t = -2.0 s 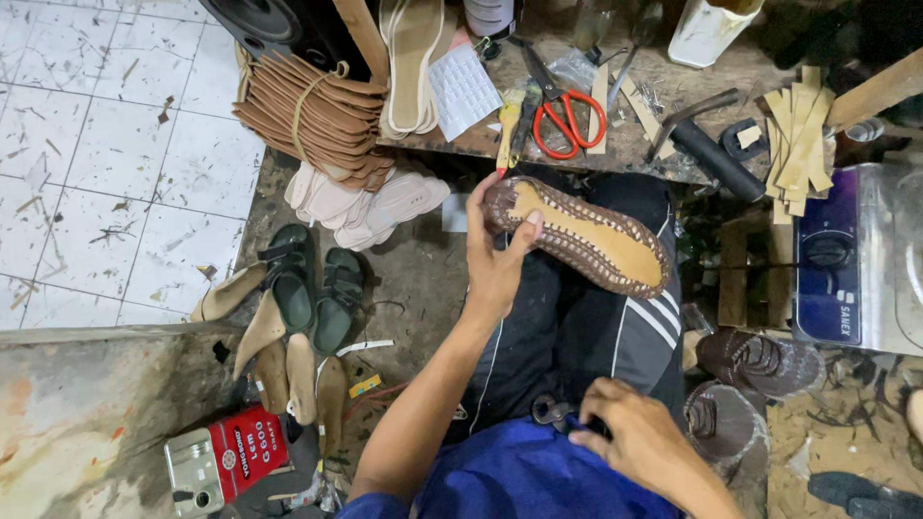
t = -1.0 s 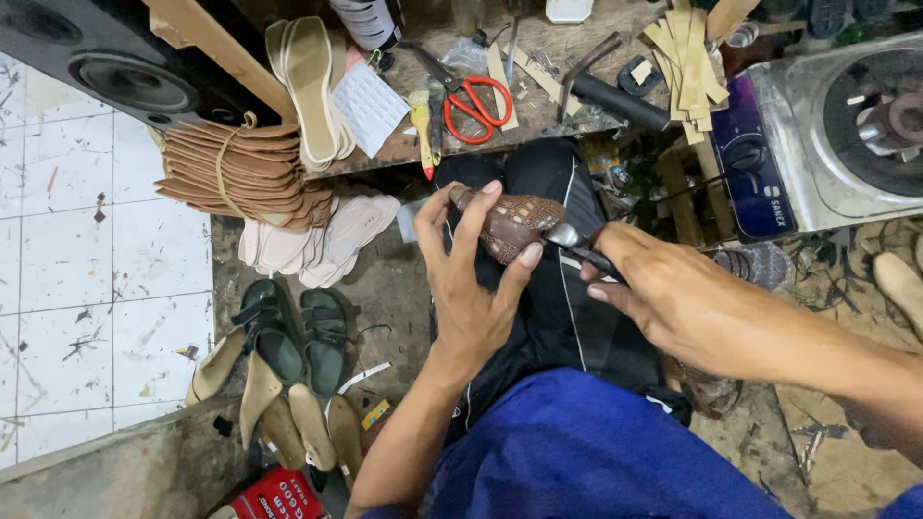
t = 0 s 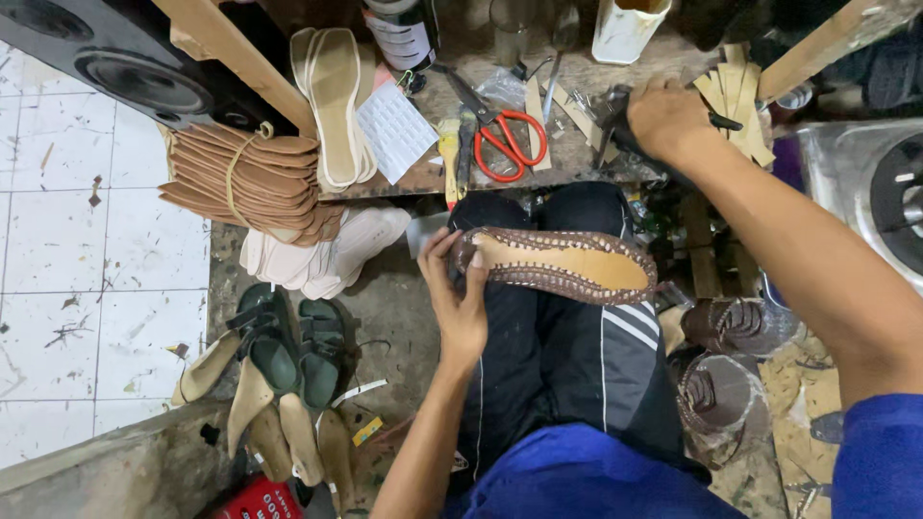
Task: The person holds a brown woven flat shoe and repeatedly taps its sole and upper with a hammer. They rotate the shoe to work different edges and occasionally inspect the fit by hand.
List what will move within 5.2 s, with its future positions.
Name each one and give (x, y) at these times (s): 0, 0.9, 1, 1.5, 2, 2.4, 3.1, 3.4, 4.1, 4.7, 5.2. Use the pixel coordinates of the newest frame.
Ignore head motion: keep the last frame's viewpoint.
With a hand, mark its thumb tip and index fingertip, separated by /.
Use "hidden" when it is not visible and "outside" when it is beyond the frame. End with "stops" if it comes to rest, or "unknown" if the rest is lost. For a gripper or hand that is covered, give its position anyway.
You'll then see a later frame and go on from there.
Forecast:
left hand: (481, 255)/(458, 226) (491, 273)/(473, 208) (491, 269)/(474, 209) (457, 220)/(487, 218) (461, 241)/(487, 224) (461, 245)/(490, 229) (475, 244)/(501, 237) (476, 247)/(501, 240) (484, 257)/(504, 250) (459, 253)/(490, 240) (472, 273)/(492, 236)
right hand: (633, 113)/(642, 86) (534, 293)/(514, 215) (533, 293)/(511, 216) (535, 293)/(506, 217) (540, 293)/(501, 226) (542, 292)/(500, 230) (544, 295)/(497, 237) stops

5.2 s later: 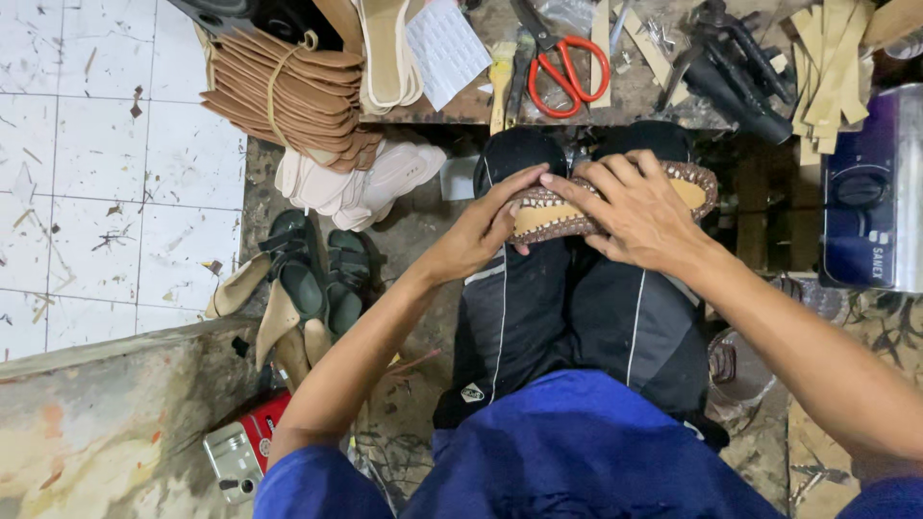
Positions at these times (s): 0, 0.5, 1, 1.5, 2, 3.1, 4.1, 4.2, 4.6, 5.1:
brown woven flat shoe: (606, 202) (601, 204) (605, 205) (597, 194) (604, 194) (625, 202) (638, 205) stops
black metal lasting pliers: (736, 50) (736, 50) (736, 50) (736, 50) (742, 20) (794, 35) stops
cobbler's hammer with black handle: (717, 89) (717, 89) (717, 89) (717, 89) (737, 52) (716, 333) (640, 262) (611, 234) (683, 279) (625, 252)
left hand: (516, 209)/(541, 171) (521, 188)/(544, 179) (515, 213)/(544, 176) (551, 219)/(505, 159) (560, 219)/(515, 171) (588, 224)/(546, 175) stops
right hand: (589, 239)/(546, 174) (585, 240)/(546, 169) (584, 241)/(543, 177) (712, 97)/(742, 59) (735, 70)/(751, 23) (633, 319)/(628, 273) (599, 267)/(611, 264) (600, 263)/(609, 255) (627, 266)/(627, 260) (604, 269)/(613, 253)

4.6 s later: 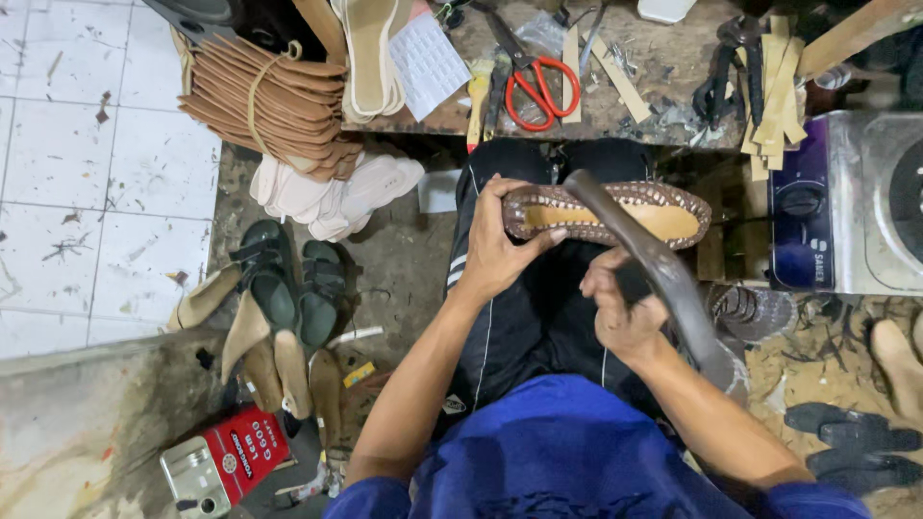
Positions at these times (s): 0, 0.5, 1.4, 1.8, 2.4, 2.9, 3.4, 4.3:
brown woven flat shoe: (607, 215) (605, 211) (602, 214) (603, 212) (601, 213) (590, 215) (583, 217) (571, 242)
cobbler's hammer with black handle: (649, 277) (596, 254) (761, 344) (667, 351) (675, 306) (626, 260) (682, 259) outside
left hand: (559, 233)/(522, 184) (557, 234)/(519, 184) (560, 234)/(525, 178) (558, 231)/(526, 177) (553, 233)/(518, 179) (539, 232)/(507, 184) (531, 230)/(497, 182) (476, 168)/(499, 164)
right hand: (598, 269)/(597, 264) (576, 274)/(584, 259) (697, 370)/(682, 312) (598, 328)/(609, 295) (646, 317)/(646, 279) (586, 273)/(593, 262) (642, 263)/(642, 254) (875, 401)/(832, 371)

